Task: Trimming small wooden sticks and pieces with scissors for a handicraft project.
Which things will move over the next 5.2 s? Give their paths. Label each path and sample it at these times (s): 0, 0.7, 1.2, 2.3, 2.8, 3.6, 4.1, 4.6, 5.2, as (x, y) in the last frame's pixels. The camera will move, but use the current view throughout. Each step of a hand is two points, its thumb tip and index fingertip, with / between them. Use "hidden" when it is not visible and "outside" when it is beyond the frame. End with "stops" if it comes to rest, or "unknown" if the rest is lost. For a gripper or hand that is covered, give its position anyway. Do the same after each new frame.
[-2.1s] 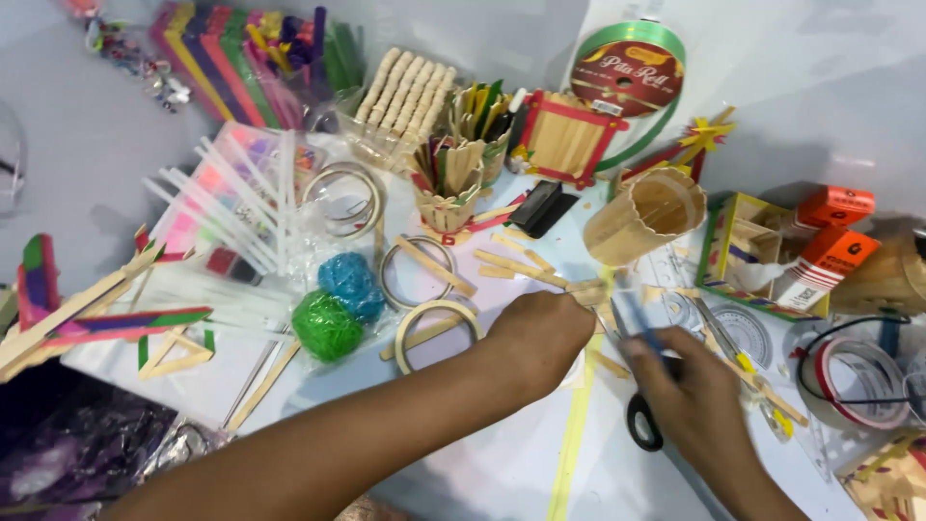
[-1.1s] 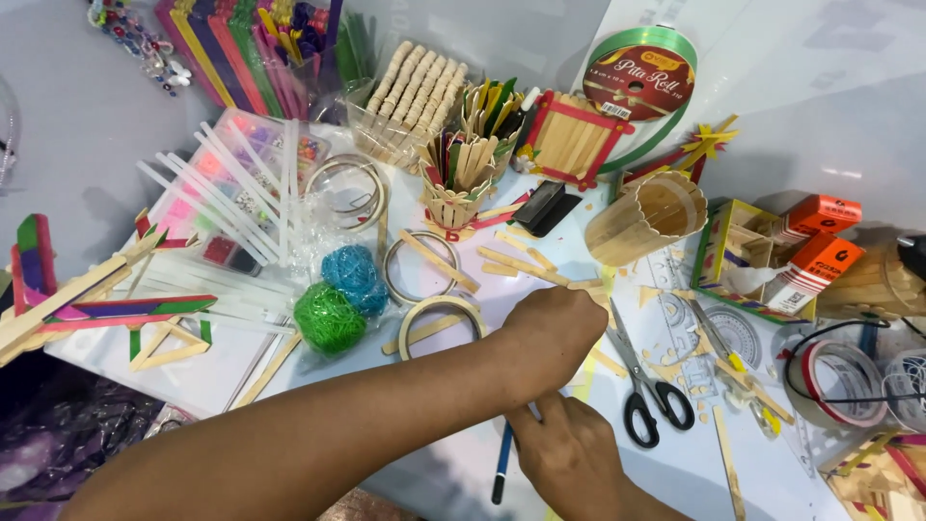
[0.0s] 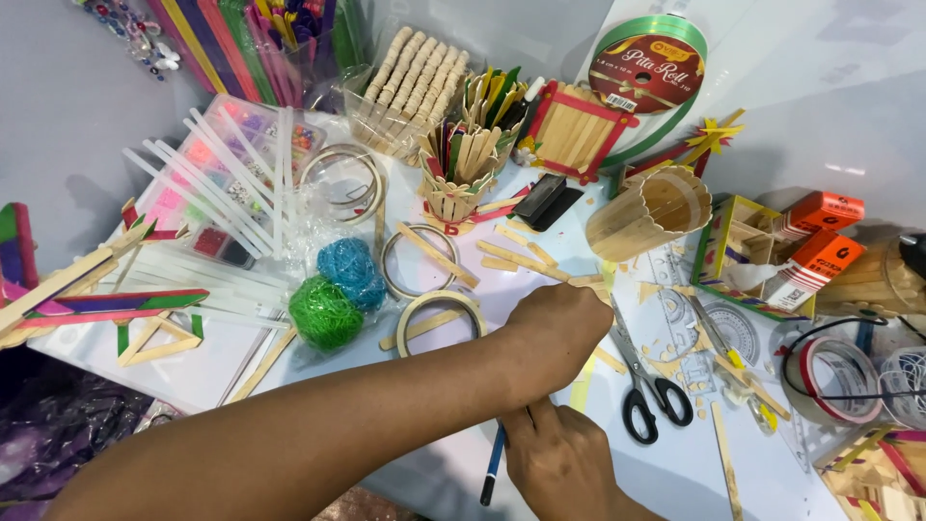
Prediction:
blue pencil: (496, 449) (531, 474) (534, 466) (560, 474) (556, 471) (556, 470) (582, 471) (668, 433) (783, 387)
left hand: (542, 340)/(571, 352) (541, 340)/(566, 353) (538, 340)/(563, 355) (536, 345)/(564, 357) (535, 343)/(562, 355) (535, 341)/(561, 354) (535, 345)/(562, 353) (535, 345)/(558, 354) (569, 391)/(609, 308)
right hand: (538, 419)/(509, 409) (525, 422)/(516, 416) (541, 416)/(516, 413) (539, 429)/(530, 413) (551, 427)/(526, 407) (553, 427)/(526, 407) (557, 440)/(547, 416) (626, 424)/(611, 403) (748, 377)/(731, 409)

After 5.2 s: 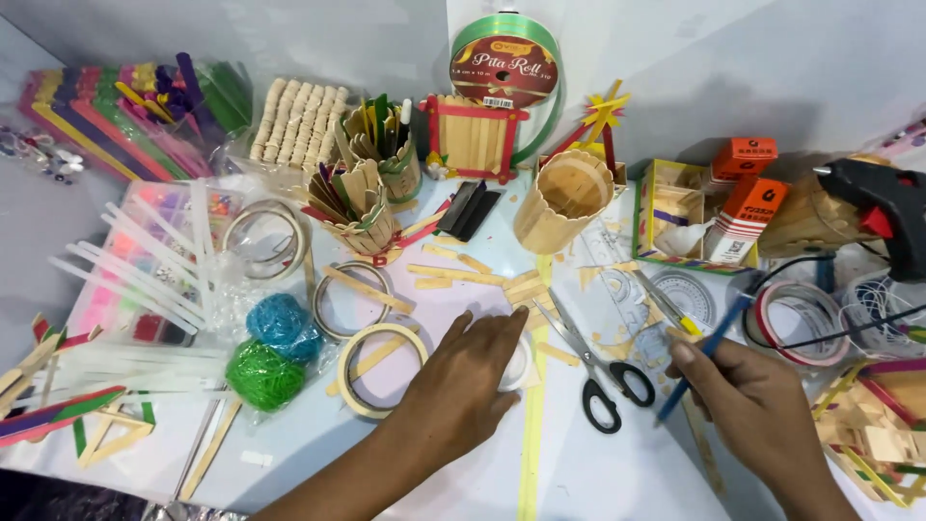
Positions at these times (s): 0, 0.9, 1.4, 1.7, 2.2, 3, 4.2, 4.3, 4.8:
blue pencil: (706, 355) (643, 315) stops
black-handled scissors: (593, 362) (591, 363) (598, 364) (621, 366) (648, 369) (661, 372) (672, 369) (670, 368) (657, 369)
round white plastic lid: (514, 365) (437, 306) (427, 300) stops
pale wooden stick panel: hidden (500, 360) (514, 360) (514, 370) (573, 393) (589, 396) (597, 380) (596, 379) (589, 362)
left hand: (507, 399)/(523, 310) (435, 339)/(439, 271) (491, 374)/(481, 314) (491, 370)/(485, 307) (550, 387)/(533, 326) (509, 337)/(516, 336) (519, 348)/(516, 335) (504, 337)/(519, 319) (574, 350)/(586, 357)
right hand: (680, 347)/(674, 383) (618, 373)/(631, 361) (609, 407)/(608, 367) (638, 409)/(627, 375) (609, 393)/(636, 382) (624, 396)/(648, 380) (637, 386)/(665, 375) (635, 384)/(662, 375) (621, 378)/(649, 372)

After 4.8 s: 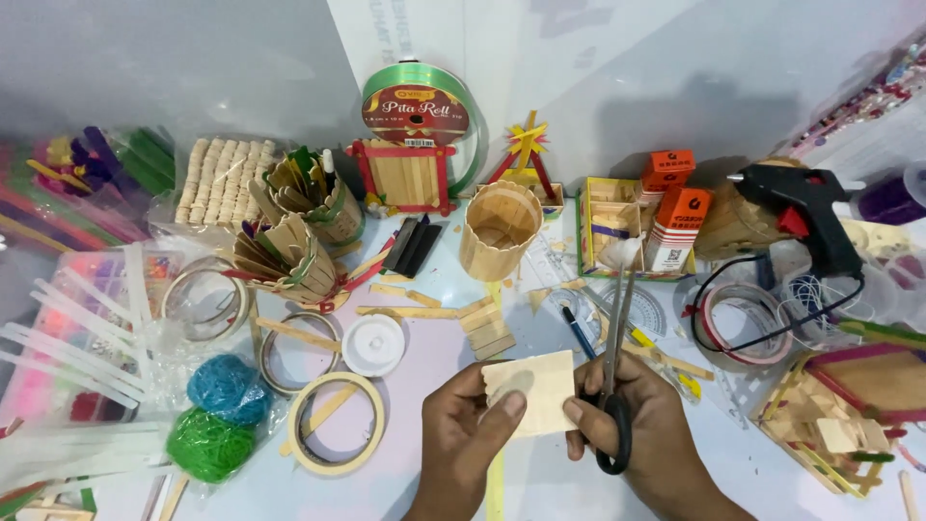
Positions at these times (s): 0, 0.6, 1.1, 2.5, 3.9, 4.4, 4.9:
black-handled scissors: (609, 388) (557, 400) (548, 408) (548, 408) (553, 410) (544, 410) (550, 421)
pale wooden stick panel: (531, 394) (484, 377) (491, 384) (493, 388) (491, 394) (495, 412) (493, 418)
left hand: (508, 386)/(525, 389) (480, 356)/(449, 404) (490, 363)/(496, 379) (492, 367)/(502, 371) (492, 371)/(501, 381) (506, 384)/(490, 418) (504, 388)/(510, 397)
right hand: (569, 404)/(596, 394) (532, 446)/(534, 405) (531, 454)/(519, 411) (529, 452)/(514, 406) (529, 452)/(541, 435) (527, 461)/(523, 437) (529, 471)/(531, 445)

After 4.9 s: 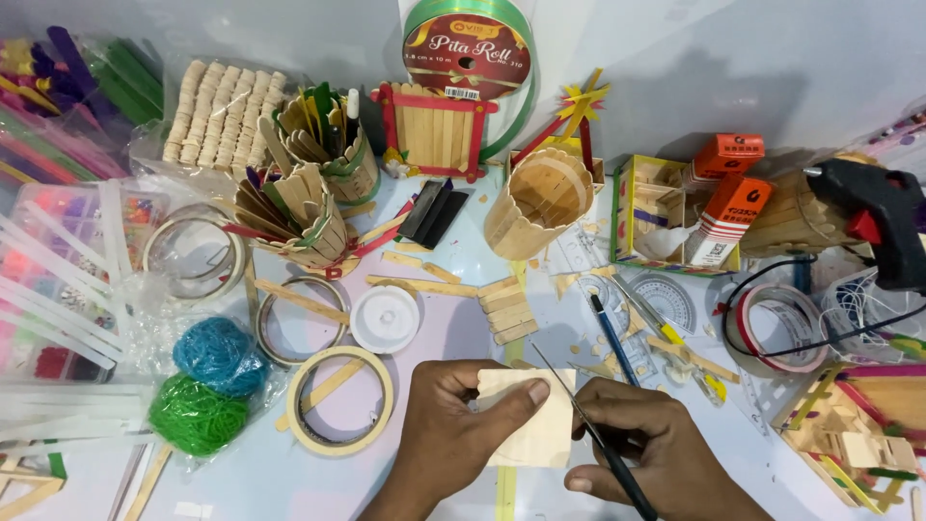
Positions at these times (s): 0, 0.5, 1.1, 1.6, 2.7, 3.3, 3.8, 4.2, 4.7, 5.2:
black-handled scissors: (586, 423) (578, 418) (579, 418) (579, 419) (582, 424) (583, 428) (583, 430) (583, 431) (610, 418) (610, 389)
pale wooden stick panel: (527, 417) (527, 419) (525, 418) (523, 419) (526, 428) (528, 436) (528, 440) (527, 443) (530, 450) (533, 415)
left hand: (542, 385)/(545, 395) (544, 387)/(544, 399) (541, 386)/(544, 398) (541, 387)/(542, 404) (538, 392)/(531, 419) (541, 401)/(534, 423) (544, 408)/(543, 418) (545, 412)/(545, 417) (549, 421)/(532, 440) (554, 398)/(529, 394)
right hand: (563, 477)/(562, 446) (561, 482)/(547, 444) (559, 477)/(546, 438) (559, 476)/(541, 428) (565, 480)/(550, 442) (570, 492)/(544, 439) (570, 494)/(556, 454) (571, 496)/(559, 454) (591, 461)/(583, 433) (570, 406)/(579, 408)

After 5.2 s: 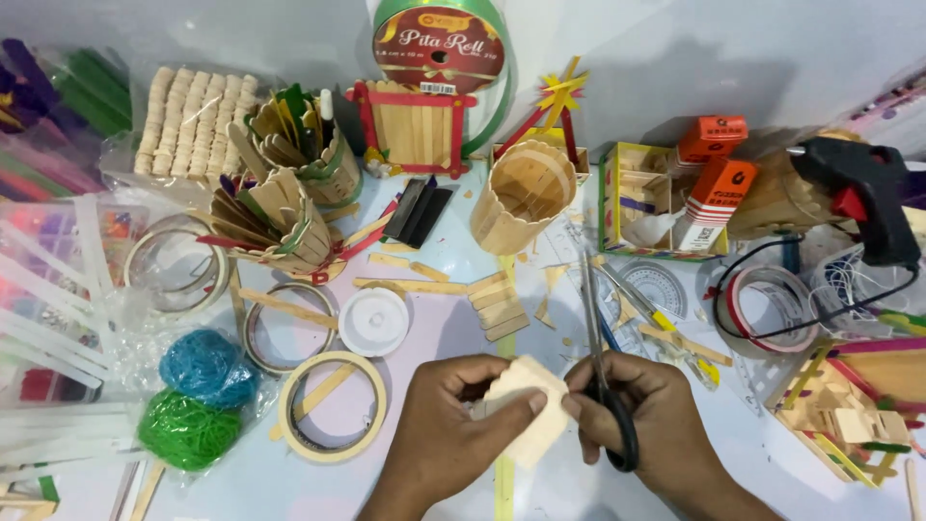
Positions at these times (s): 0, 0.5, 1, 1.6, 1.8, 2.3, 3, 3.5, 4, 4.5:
black-handled scissors: (600, 381) (595, 373) (575, 400) (557, 410) (554, 410) (552, 407) (555, 407) (564, 404) (565, 404) (571, 410)
pale wooden stick panel: (524, 411) (515, 380) (496, 368) (495, 368) (494, 368) (491, 368) (493, 370) (503, 369) stops
left hand: (543, 393)/(517, 390) (553, 379)/(544, 397) (532, 373)/(512, 350) (531, 373)/(507, 344) (533, 372)/(506, 344) (530, 373)/(509, 358) (531, 375)/(502, 338) (543, 385)/(510, 333) (541, 386)/(504, 326) (545, 392)/(518, 331)
right hand: (561, 400)/(570, 401) (560, 390)/(560, 394) (536, 424)/(545, 405) (518, 441)/(524, 423) (517, 442)/(519, 422) (514, 441)/(532, 431) (518, 443)/(542, 432) (528, 447)/(546, 428) (530, 448)/(552, 432) (535, 451)/(552, 435)

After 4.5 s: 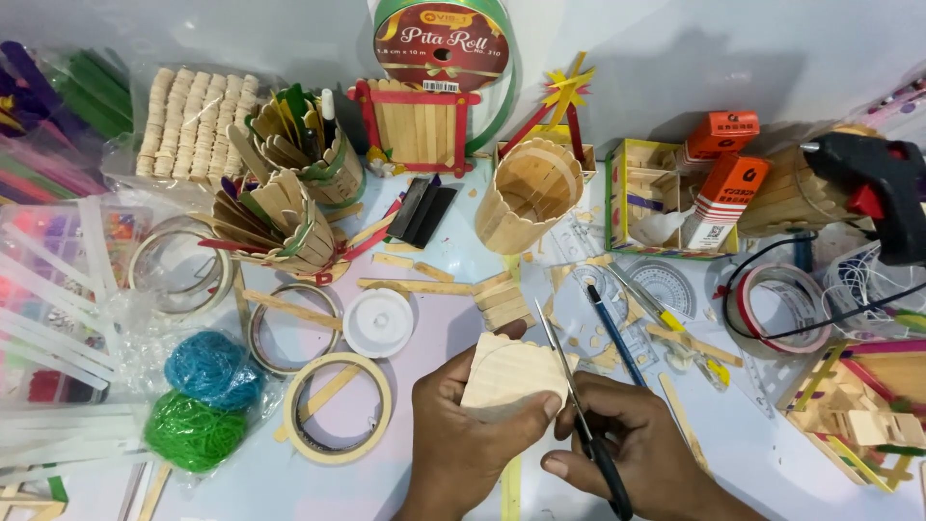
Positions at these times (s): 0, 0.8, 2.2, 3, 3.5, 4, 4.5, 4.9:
black-handled scissors: (580, 414) (584, 417) (585, 432) (591, 436) (593, 432) (595, 438) stops
pale wooden stick panel: (515, 376) (515, 377) (518, 419) (527, 426) (528, 418) (537, 430) stops
left hand: (554, 397)/(526, 333) (553, 400)/(527, 329) (539, 407)/(513, 432) (550, 418)/(545, 428) (551, 410)/(510, 435) (557, 420)/(542, 440) (558, 422)/(538, 443) (554, 410)/(529, 438)
right hand: (543, 456)/(561, 439) (546, 459)/(572, 443) (558, 489)/(575, 459) (567, 493)/(582, 469) (569, 487)/(587, 462) (573, 494)/(585, 471) (572, 496)/(594, 474) (572, 489)/(597, 468)

